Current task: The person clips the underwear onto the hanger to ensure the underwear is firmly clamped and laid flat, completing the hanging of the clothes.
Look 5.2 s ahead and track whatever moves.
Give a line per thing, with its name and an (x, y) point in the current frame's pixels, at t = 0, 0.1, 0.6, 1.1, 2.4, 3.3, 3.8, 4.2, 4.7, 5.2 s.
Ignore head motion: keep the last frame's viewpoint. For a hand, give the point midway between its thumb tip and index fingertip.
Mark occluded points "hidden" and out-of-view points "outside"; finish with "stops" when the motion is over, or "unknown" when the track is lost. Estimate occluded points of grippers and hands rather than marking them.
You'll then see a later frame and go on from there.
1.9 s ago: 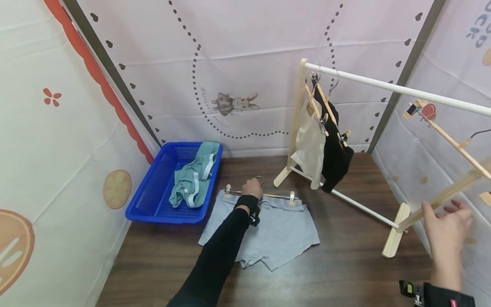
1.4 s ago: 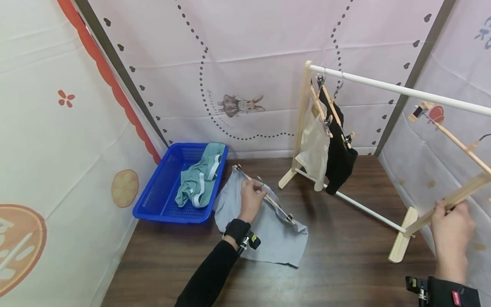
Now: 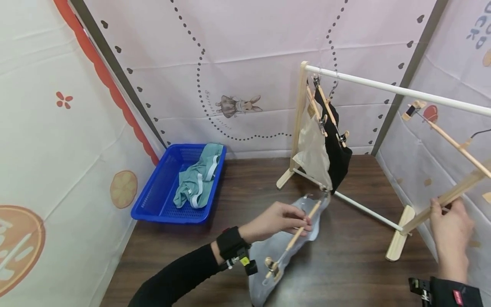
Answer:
light grey boxer shorts: (276, 252) (287, 254) (388, 238) (369, 193) (341, 168) (319, 156) stops
wooden clip hanger: (301, 230) (317, 231) (388, 204) (389, 135) (343, 114) (338, 113) stops
left hand: (298, 222) (313, 223) (370, 194) (368, 130) (327, 107) (258, 177) (209, 197) (188, 204) (146, 218) (146, 217)
right hand: (429, 200) (428, 199) (426, 198) (427, 198) (426, 199) (427, 200) (400, 223) (316, 223) (268, 222) (217, 203)

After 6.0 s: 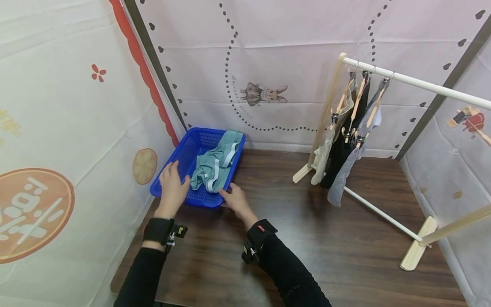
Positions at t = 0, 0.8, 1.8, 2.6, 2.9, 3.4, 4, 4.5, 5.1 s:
teal boxer shorts: (216, 164) (223, 163) (221, 173) (203, 158) (200, 158) (227, 168) (279, 213) (271, 209) (284, 207)
left hand: (174, 169) (209, 162) (209, 178) (185, 148) (181, 146) (212, 158) (259, 203) (247, 210) (220, 190)
right hand: (211, 187) (211, 188) (214, 187) (215, 187) (219, 190) (267, 202) (296, 213) (280, 213) (328, 192)

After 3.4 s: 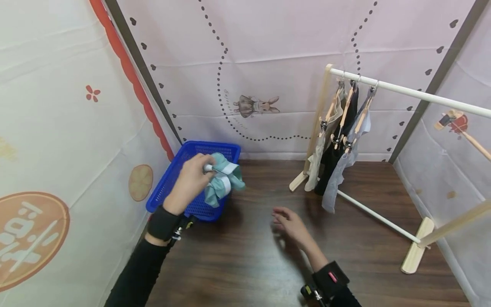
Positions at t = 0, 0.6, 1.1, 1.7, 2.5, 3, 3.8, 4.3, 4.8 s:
teal boxer shorts: (222, 179) (277, 221) (269, 218) (281, 215) (282, 237) (266, 231) (255, 227) stops
left hand: (207, 170) (256, 212) (245, 220) (216, 202) (206, 198) (241, 176) (259, 196) (267, 199) unknown
right hand: (264, 211) (293, 221) (277, 221) (323, 198) (329, 219) (298, 224) (267, 250) (277, 253) (269, 254)

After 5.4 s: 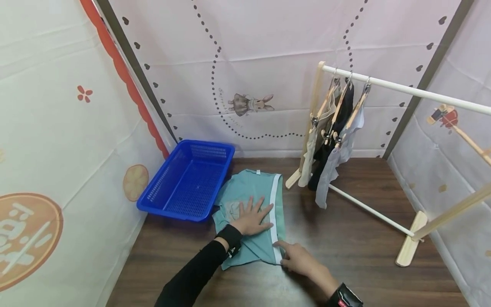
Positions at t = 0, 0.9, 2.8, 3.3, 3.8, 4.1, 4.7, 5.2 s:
wooden clip hanger: (473, 146) (473, 146) (490, 156) outside (428, 209) (359, 233) (298, 212) (293, 206)
left hand: (262, 211) (275, 218) (490, 167) outside (415, 217) (348, 242) (291, 219) (285, 214)
right hand: (267, 252) (451, 217) unknown

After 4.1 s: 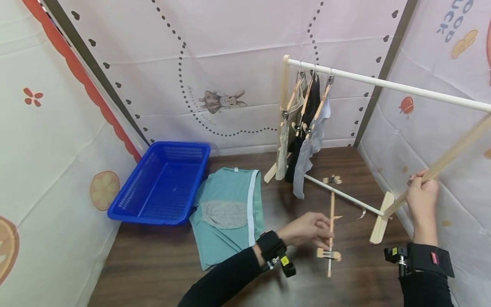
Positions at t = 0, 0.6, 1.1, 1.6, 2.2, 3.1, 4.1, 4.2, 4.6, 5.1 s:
wooden clip hanger: (332, 220) (275, 205) (270, 201) (267, 202) (267, 202) (271, 215) (267, 217) stops
left hand: (323, 230) (269, 214) (264, 209) (238, 233) (248, 250) (240, 241) (243, 247) stops
right hand: (405, 175) (404, 174) (403, 173) (355, 215) (264, 227) (268, 243) (267, 246) (266, 246) (260, 246) (256, 247)

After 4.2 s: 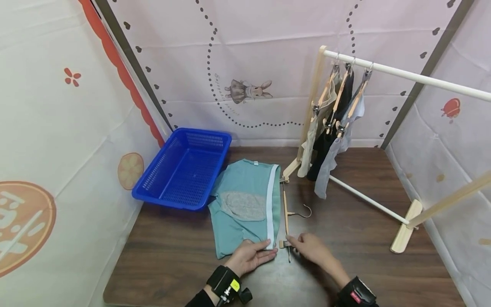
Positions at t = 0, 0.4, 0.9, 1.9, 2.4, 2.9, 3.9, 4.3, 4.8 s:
left hand: (260, 240) (260, 239) (259, 239) (260, 241) (253, 247) (257, 189) (264, 165) (266, 160) (271, 159)
right hand: (282, 242) (276, 242) (273, 243) (269, 240) (273, 242) (282, 185) unknown

